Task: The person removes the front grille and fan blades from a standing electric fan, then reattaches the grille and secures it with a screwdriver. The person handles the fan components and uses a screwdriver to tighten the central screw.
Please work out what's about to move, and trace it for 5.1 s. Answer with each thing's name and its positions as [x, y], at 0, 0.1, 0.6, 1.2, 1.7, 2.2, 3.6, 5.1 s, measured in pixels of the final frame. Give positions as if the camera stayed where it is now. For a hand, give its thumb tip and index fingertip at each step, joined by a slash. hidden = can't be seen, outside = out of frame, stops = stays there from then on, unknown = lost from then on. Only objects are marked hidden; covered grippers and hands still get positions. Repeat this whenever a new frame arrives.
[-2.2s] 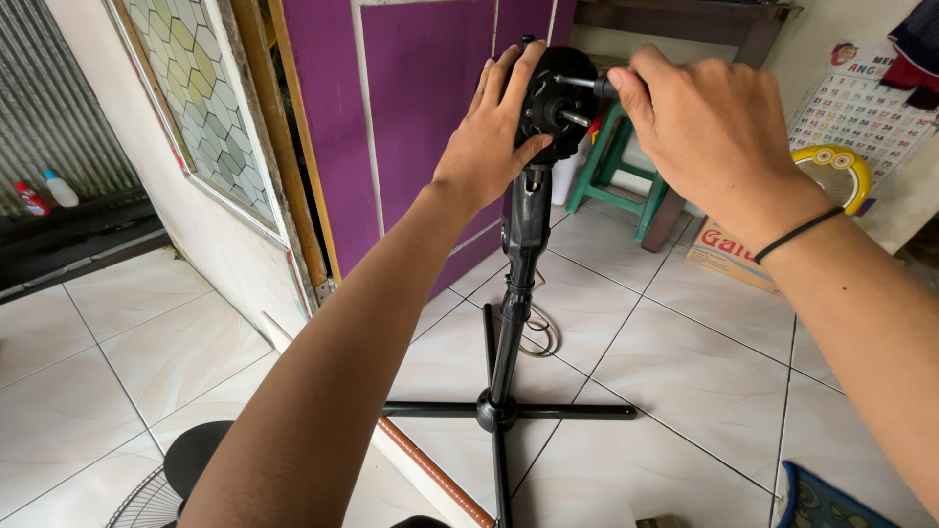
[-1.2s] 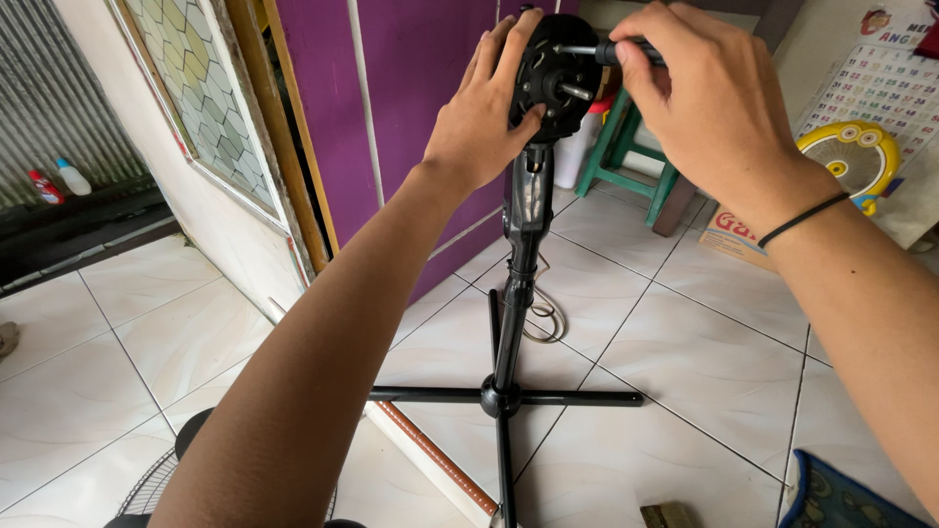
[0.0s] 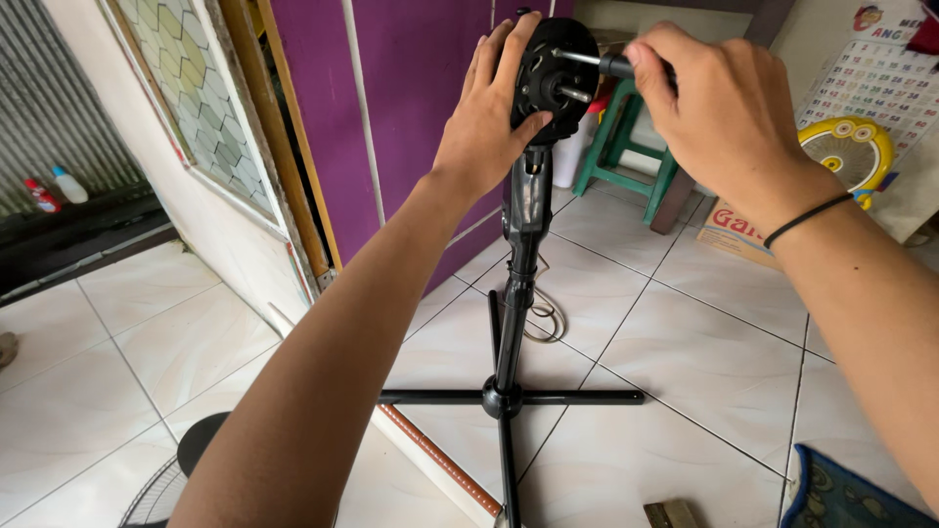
right hand: [633, 60]/[641, 57] [625, 53]/[632, 39] [634, 51]/[627, 30] [631, 55]/[633, 47] [628, 70]/[641, 64] [624, 60]/[634, 51] [619, 57]/[624, 23] [616, 65]/[625, 52]

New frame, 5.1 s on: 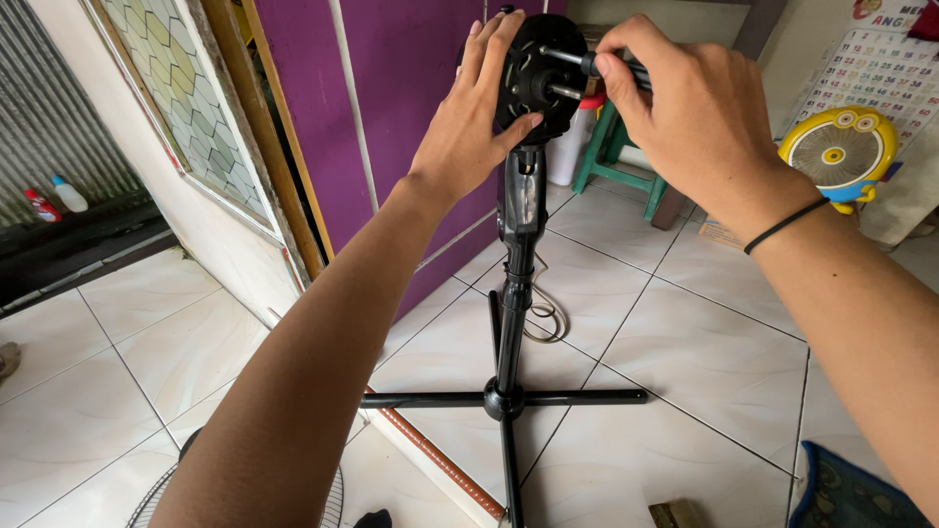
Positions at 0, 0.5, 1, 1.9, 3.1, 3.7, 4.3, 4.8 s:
black-handled screwdriver: [594, 65] [589, 56] [596, 66] [593, 82] [602, 82] [593, 80] stops
right hand: [600, 65]/[610, 51] [596, 57]/[607, 39] [605, 53]/[618, 44] [609, 73]/[614, 60] stops

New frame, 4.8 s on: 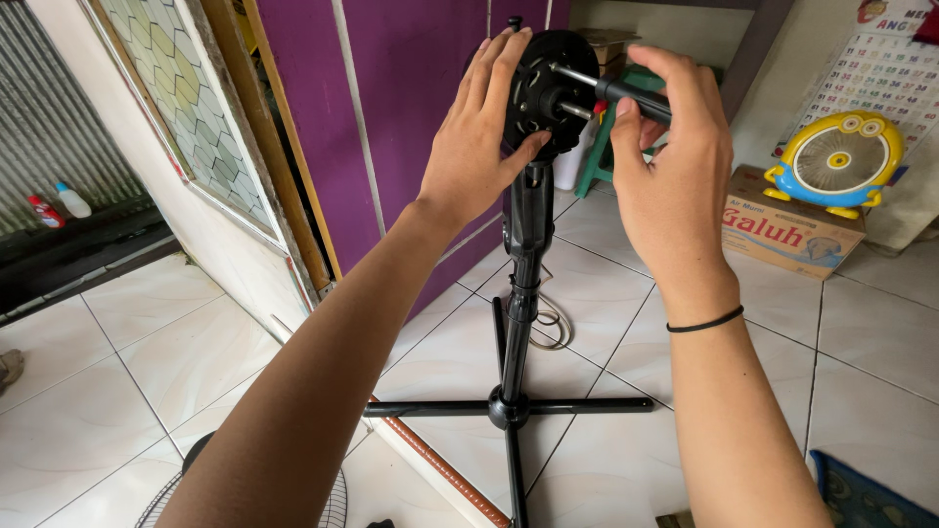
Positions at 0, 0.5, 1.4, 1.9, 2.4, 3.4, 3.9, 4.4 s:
black-handled screwdriver: [612, 92] [610, 98] [609, 99] [603, 95] [601, 99] [612, 77] [603, 67] [608, 64]
right hand: [627, 93]/[630, 58] [632, 102]/[631, 60] [624, 97]/[624, 73] [616, 94]/[618, 73] [619, 95]/[614, 80] [629, 75]/[668, 91] [606, 73]/[629, 66] [624, 51]/[629, 53]

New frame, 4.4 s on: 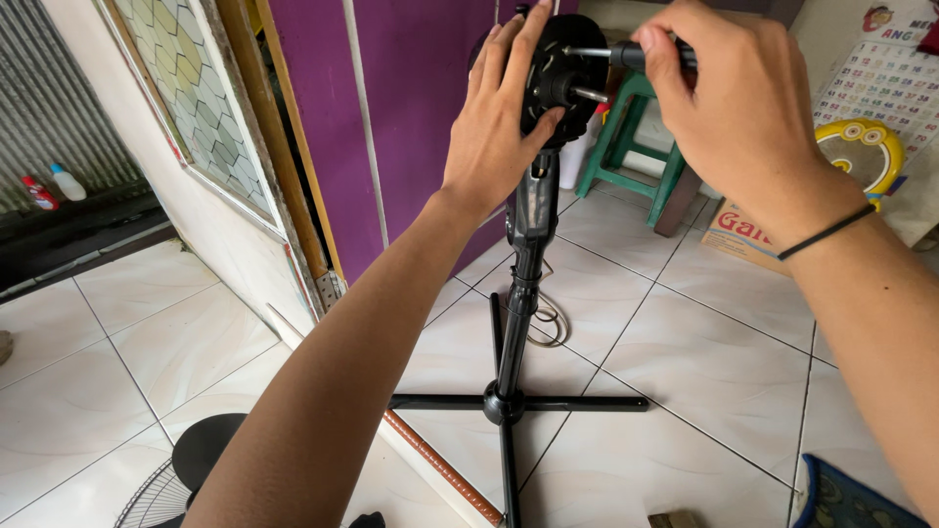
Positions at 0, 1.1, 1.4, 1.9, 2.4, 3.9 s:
left hand: [558, 116]/[542, 8] [541, 109]/[535, 19] [543, 109]/[539, 17] [547, 106]/[541, 14] [579, 387]/[581, 417] [616, 273]/[592, 243]
right hand: [644, 41]/[649, 43] [632, 69]/[643, 62] [640, 68]/[642, 56] [636, 65]/[636, 57] [639, 61]/[640, 66] [659, 55]/[670, 58]

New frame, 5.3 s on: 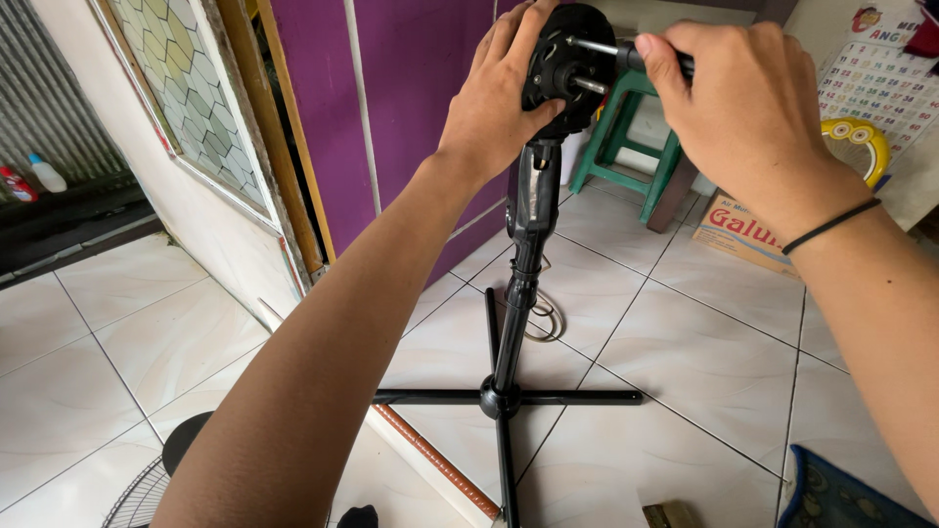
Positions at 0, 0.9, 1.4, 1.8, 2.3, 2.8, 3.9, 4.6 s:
right hand: [640, 52]/[653, 54] [630, 55]/[658, 62] [637, 43]/[658, 57] [639, 39]/[647, 38] [638, 43]/[643, 40] [640, 60]/[636, 44] [639, 54]/[646, 28] [649, 46]/[652, 36]

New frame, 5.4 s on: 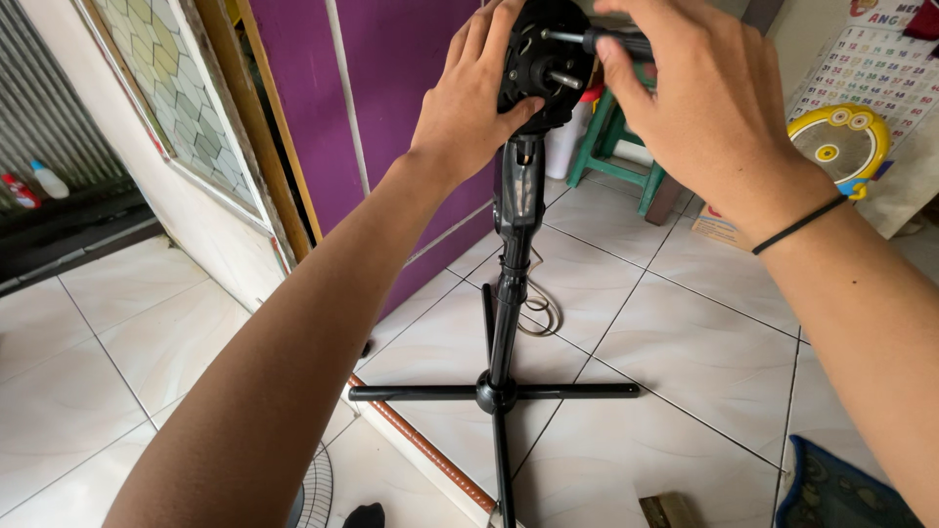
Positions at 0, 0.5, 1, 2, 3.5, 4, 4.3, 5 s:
black-handled screwdriver: [597, 41] hidden hidden [585, 57] [583, 68] [582, 71] [586, 73] [589, 70]
left hand: [538, 105]/outside [537, 103]/[511, 30] [536, 100]/[511, 53] [536, 111]/outside [536, 115]/outside stops
right hand: [605, 40]/[608, 25] [624, 39]/[652, 59] [642, 53]/[657, 85] [599, 62]/[607, 43] [601, 69]/[604, 53] [601, 68]/[598, 52] [605, 73]/[603, 55] [610, 72]/[610, 49]

